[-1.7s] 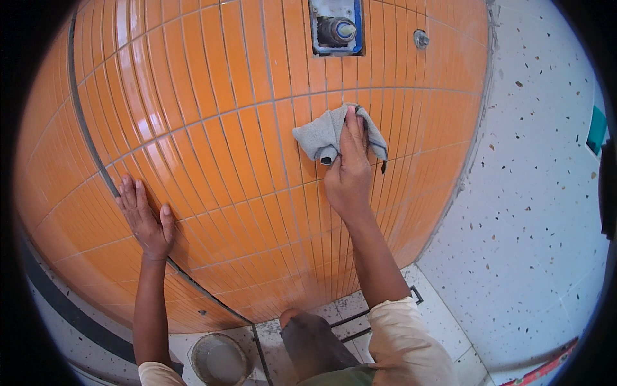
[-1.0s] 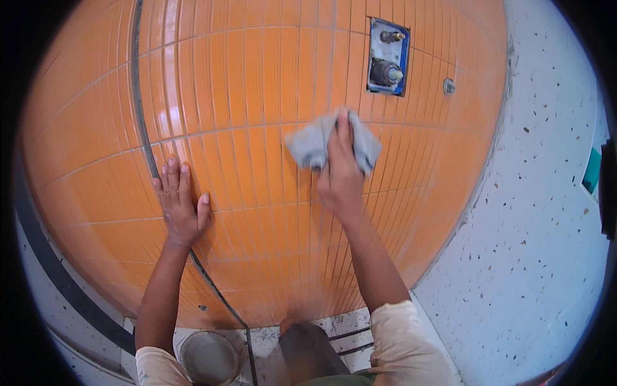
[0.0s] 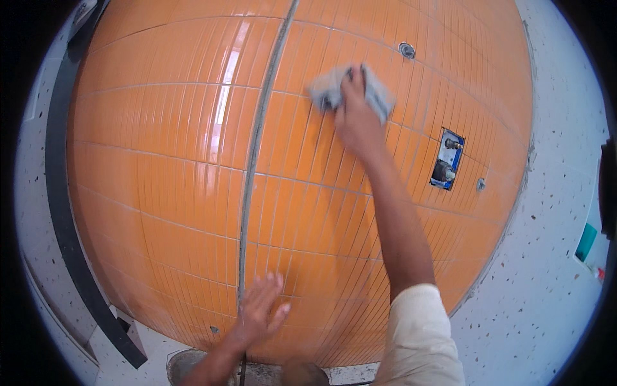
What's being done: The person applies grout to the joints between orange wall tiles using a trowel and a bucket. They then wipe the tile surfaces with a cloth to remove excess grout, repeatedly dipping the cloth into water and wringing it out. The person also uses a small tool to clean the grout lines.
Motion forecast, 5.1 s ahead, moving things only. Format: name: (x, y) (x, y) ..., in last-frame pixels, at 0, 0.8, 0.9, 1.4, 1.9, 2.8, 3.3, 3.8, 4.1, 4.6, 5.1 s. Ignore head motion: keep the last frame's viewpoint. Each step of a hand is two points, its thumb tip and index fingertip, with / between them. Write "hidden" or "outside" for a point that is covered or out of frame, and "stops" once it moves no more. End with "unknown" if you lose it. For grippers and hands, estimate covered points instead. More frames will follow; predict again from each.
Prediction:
grey cloth: (347, 92) (260, 264) (252, 286) (145, 364) (156, 377) hidden hidden hidden hidden outside outside
left hand: (283, 306)/(279, 284) (253, 377)/(244, 361) (247, 376)/(241, 358) (126, 361)/(136, 351) (143, 370)/(148, 370) unknown
right hand: (343, 102)/(345, 74) (276, 268)/(262, 247) (268, 289)/(254, 270) (210, 352)/(204, 338) outside/(209, 385) outside outside outside outside outside outside

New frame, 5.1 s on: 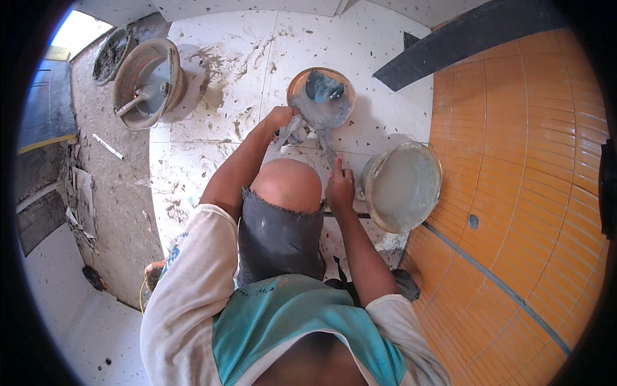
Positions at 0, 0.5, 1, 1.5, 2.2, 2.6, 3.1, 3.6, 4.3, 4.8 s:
grey cloth: (291, 130) (294, 133) (292, 135) (293, 134) (265, 108) (303, 105) (359, 123) (364, 115) (367, 109) (382, 117)
metal putty knife: (329, 150) (334, 144) (334, 166) (333, 135) (423, 214) (421, 203) (432, 253) (421, 274) (428, 261) (504, 376)
left hand: (297, 114)/(295, 119) (302, 113)/(295, 121) (294, 121)/(299, 120) (298, 118)/(303, 118) (252, 78)/(267, 88) (280, 65)/(309, 65) (356, 83)/(374, 100) (357, 79)/(370, 94) (372, 73)/(379, 89) (388, 86)/(395, 103)
right hand: (331, 178)/(340, 159) (335, 147)/(326, 151) (334, 173)/(327, 176) (332, 161)/(337, 141) (401, 213)/(406, 208) (389, 198)/(389, 198) (415, 244)/(405, 239) (399, 270)/(405, 255) (412, 223)/(417, 216) (495, 346)/(503, 334)

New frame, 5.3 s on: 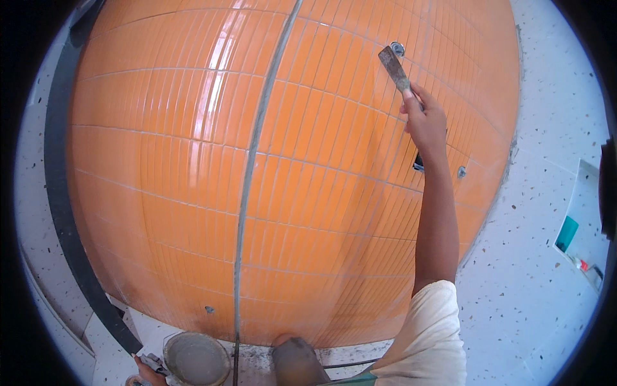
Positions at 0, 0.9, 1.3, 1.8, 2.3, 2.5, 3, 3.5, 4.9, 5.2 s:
metal putty knife: (397, 73) (407, 57) (396, 54) (394, 51) (405, 58) (404, 57) (405, 57) (398, 54) (405, 34) (397, 38)
left hand: (133, 354)/(144, 356) (137, 349)/(145, 347) (140, 349)/(146, 350) (150, 354)/(147, 355) (141, 353)/(152, 354) (140, 353)/(153, 354) (153, 350)/(151, 351) (147, 350)/(151, 352) (140, 348)/(147, 349) (142, 346)/(150, 348)
right hand: (407, 94)/(409, 89) (419, 68)/(423, 66) (407, 64)/(411, 64) (405, 63)/(410, 64) (416, 67)/(418, 65) (414, 66)/(418, 65) (416, 67)/(420, 69) (411, 66)/(414, 65) (416, 42)/(418, 44) (406, 43)/(410, 45)

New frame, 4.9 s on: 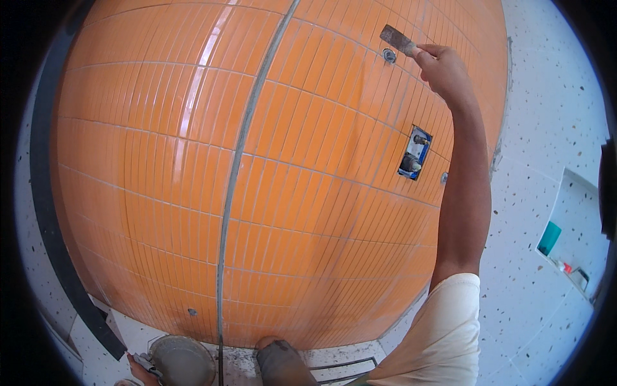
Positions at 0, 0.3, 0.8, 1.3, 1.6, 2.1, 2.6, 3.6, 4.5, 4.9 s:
metal putty knife: (402, 42) (393, 45) (387, 39) (381, 37) (382, 35) (369, 40) (362, 51) (373, 32) (358, 34) (358, 39)
right hand: (413, 51)/(413, 52) (402, 51)/(405, 53) (401, 46)/(402, 46) (392, 45)/(395, 46) (395, 41)/(399, 43) (384, 46)/(387, 48) (382, 55)/(385, 58) (385, 37)/(387, 39) (375, 36)/(378, 39) (373, 45)/(376, 45)

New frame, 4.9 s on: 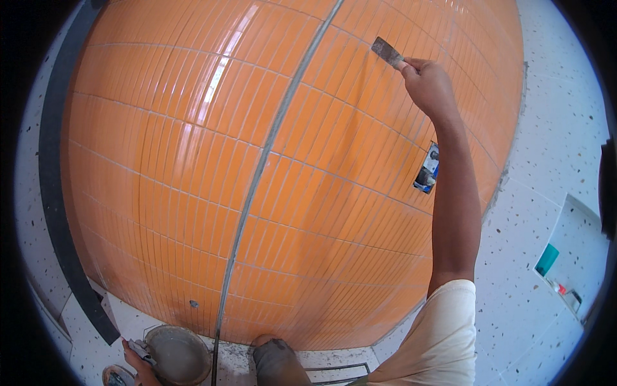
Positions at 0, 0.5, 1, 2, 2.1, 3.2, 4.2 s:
metal putty knife: (390, 55) (385, 57) (387, 55) (382, 50) (380, 50) (381, 40) (376, 34)
right hand: (405, 63)/(406, 63) (398, 68)/(398, 70) (398, 64)/(398, 67) (392, 60)/(392, 63) (391, 60)/(390, 63) (390, 49)/(392, 53) (385, 40)/(387, 44)

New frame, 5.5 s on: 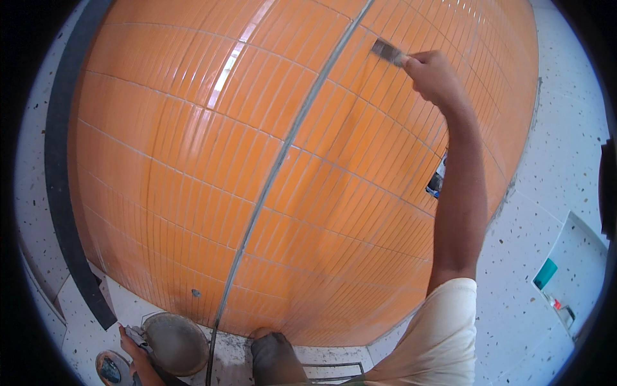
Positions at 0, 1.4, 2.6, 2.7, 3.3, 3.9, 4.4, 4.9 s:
grey cloth: (136, 336) (137, 335) (134, 337) (133, 337) (129, 322) (270, 171) (364, 67) (407, 132)
metal putty knife: (390, 53) (388, 31) (382, 50) (374, 62) (377, 141) (435, 224) (443, 247) (445, 258)
left hand: (118, 323)/(127, 328) (119, 322)/(127, 326) (118, 324)/(125, 327) (117, 323)/(124, 326) (118, 312)/(122, 312) (292, 192)/(293, 165) (383, 67)/(385, 50) (416, 130)/(433, 119)
right hand: (407, 59)/(406, 66) (399, 37)/(403, 46) (390, 62)/(391, 65) (382, 79)/(382, 82) (390, 163)/(392, 152) (428, 253)/(433, 241) (434, 268)/(436, 259) (435, 277)/(438, 269)

